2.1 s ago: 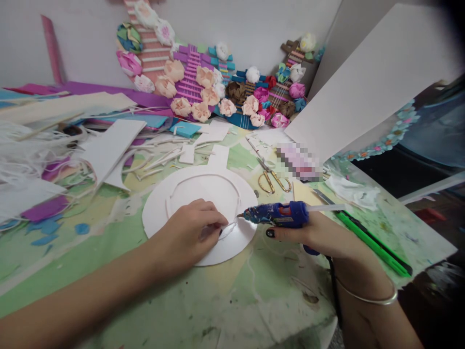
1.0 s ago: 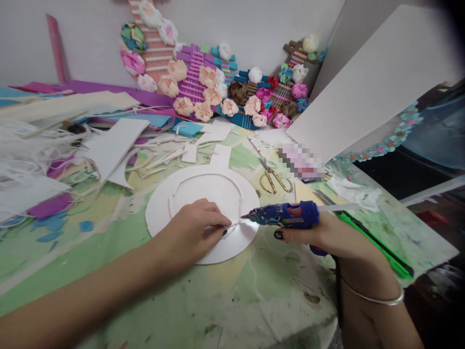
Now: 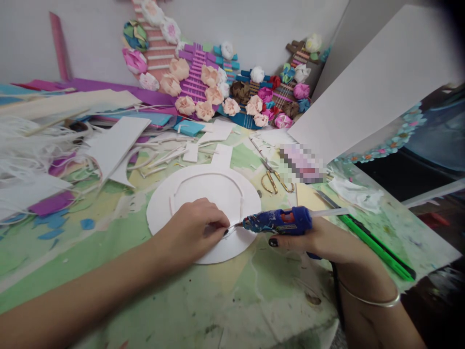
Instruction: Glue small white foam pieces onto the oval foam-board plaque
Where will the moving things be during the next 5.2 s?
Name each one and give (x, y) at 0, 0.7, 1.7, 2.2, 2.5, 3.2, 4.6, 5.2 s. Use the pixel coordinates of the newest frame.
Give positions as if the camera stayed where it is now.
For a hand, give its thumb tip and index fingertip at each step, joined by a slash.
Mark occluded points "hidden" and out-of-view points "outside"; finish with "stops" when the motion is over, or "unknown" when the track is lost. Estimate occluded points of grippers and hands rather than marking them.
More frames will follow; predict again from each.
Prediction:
blue hot glue gun: (286, 222) (287, 222) (288, 222) (285, 223) (289, 221) (285, 224) (290, 199) (286, 200)
left hand: (223, 227)/(230, 233) (222, 228)/(231, 233) (220, 233)/(228, 236) (220, 233)/(229, 235) (220, 234)/(228, 236) (221, 233)/(226, 238) (226, 213)/(235, 211) (231, 205)/(243, 203)
right hand: (273, 242)/(264, 236) (274, 243)/(267, 237) (277, 245)/(272, 240) (274, 245)/(269, 240) (278, 242)/(272, 237) (273, 247)/(270, 240) (275, 214)/(279, 217) (273, 214)/(275, 215)

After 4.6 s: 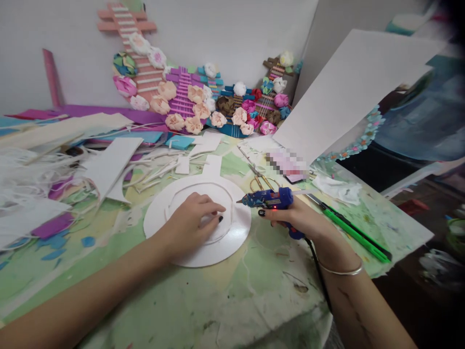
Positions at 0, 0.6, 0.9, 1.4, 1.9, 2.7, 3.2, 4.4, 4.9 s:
left hand: (217, 218)/(226, 215) (222, 210)/(233, 208) (223, 210)/(233, 208) (217, 205)/(227, 199) (221, 212)/(236, 205) (219, 212)/(234, 209) (218, 209)/(233, 205) stops

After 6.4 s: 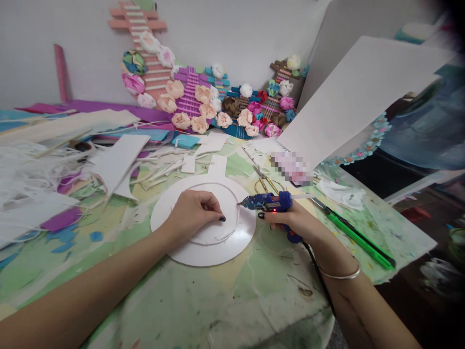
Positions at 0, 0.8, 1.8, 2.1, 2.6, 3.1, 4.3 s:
blue hot glue gun: (272, 203) (278, 203) (278, 213) stops
right hand: (261, 216)/(266, 218) (265, 217)/(267, 218) (269, 233)/(256, 220) (270, 232)/(257, 219) (270, 231)/(257, 219) (273, 234)/(263, 225) (270, 230)/(268, 227)

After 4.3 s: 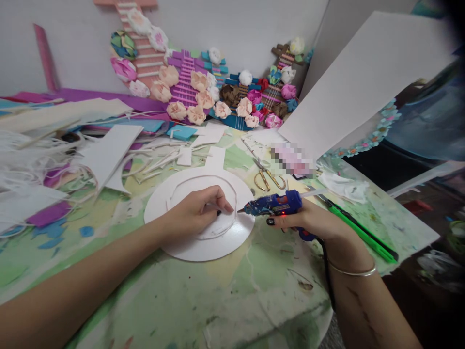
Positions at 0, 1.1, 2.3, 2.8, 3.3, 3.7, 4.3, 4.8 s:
blue hot glue gun: (279, 205) (281, 198) (281, 189) (283, 186) (353, 204) (387, 209) stops
thin white foam strip: hidden hidden hidden hidden hidden (132, 155) (157, 158) (162, 163)
left hand: (216, 214)/(223, 210) (221, 213)/(222, 209) (178, 192)/(166, 200) (167, 176)/(151, 188) unknown
right hand: (270, 223)/(268, 220) (270, 216)/(270, 213) (264, 199)/(270, 208) (267, 196)/(271, 207) (349, 216)/(356, 211) (383, 214)/(394, 224) (280, 181)/(282, 178) (263, 174)/(269, 178)

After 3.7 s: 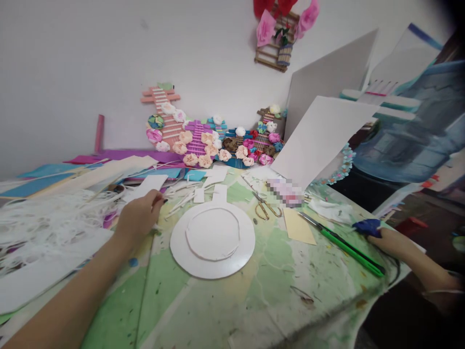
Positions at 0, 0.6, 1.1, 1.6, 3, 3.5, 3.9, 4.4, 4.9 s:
gold-handled scissors: (261, 202) (261, 202) (258, 200) (234, 219) (234, 222) (233, 222) (237, 215) (232, 221) (232, 224)
thin white foam strip: (166, 200) (185, 201) (188, 204) (201, 211) (212, 218) (213, 216) (207, 212) (217, 218) (211, 221)
left hand: (161, 201)/(162, 200) (184, 205)/(181, 204) (186, 208)/(189, 206) (198, 212)/(197, 213) (209, 217)/(210, 218) (207, 218)/(215, 217) (199, 214)/(205, 211) (210, 219)/(219, 218) (206, 218)/(213, 218)
right hand: (367, 232)/(377, 241) (276, 211)/(277, 208) (262, 205)/(267, 208) (235, 235)/(239, 220) (236, 234)/(240, 223) (235, 231)/(241, 228) (237, 225)/(245, 220) (238, 226)/(240, 225) (237, 228)/(242, 229)

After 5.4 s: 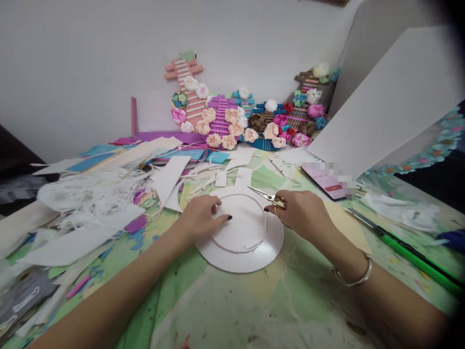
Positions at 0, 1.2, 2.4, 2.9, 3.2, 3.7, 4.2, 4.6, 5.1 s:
gold-handled scissors: (273, 200) (279, 197) (285, 194) (286, 189) (284, 190) (284, 190) (282, 191) stops
short white foam strip: hidden hidden hidden hidden hidden hidden (194, 193) (193, 200) (205, 198)
left hand: (225, 214)/(221, 210) (201, 203)/(200, 204) (223, 221)/(214, 223) (212, 208)/(209, 212) (202, 202)/(197, 211) (190, 194)/(193, 191) (190, 197)/(194, 195) (190, 203)/(193, 202) (200, 199)/(204, 199)
right hand: (271, 206)/(280, 207) (274, 202)/(283, 207) (279, 205)/(281, 198) (275, 205)/(283, 198) (274, 204)/(282, 196) (277, 199)/(282, 198) stops

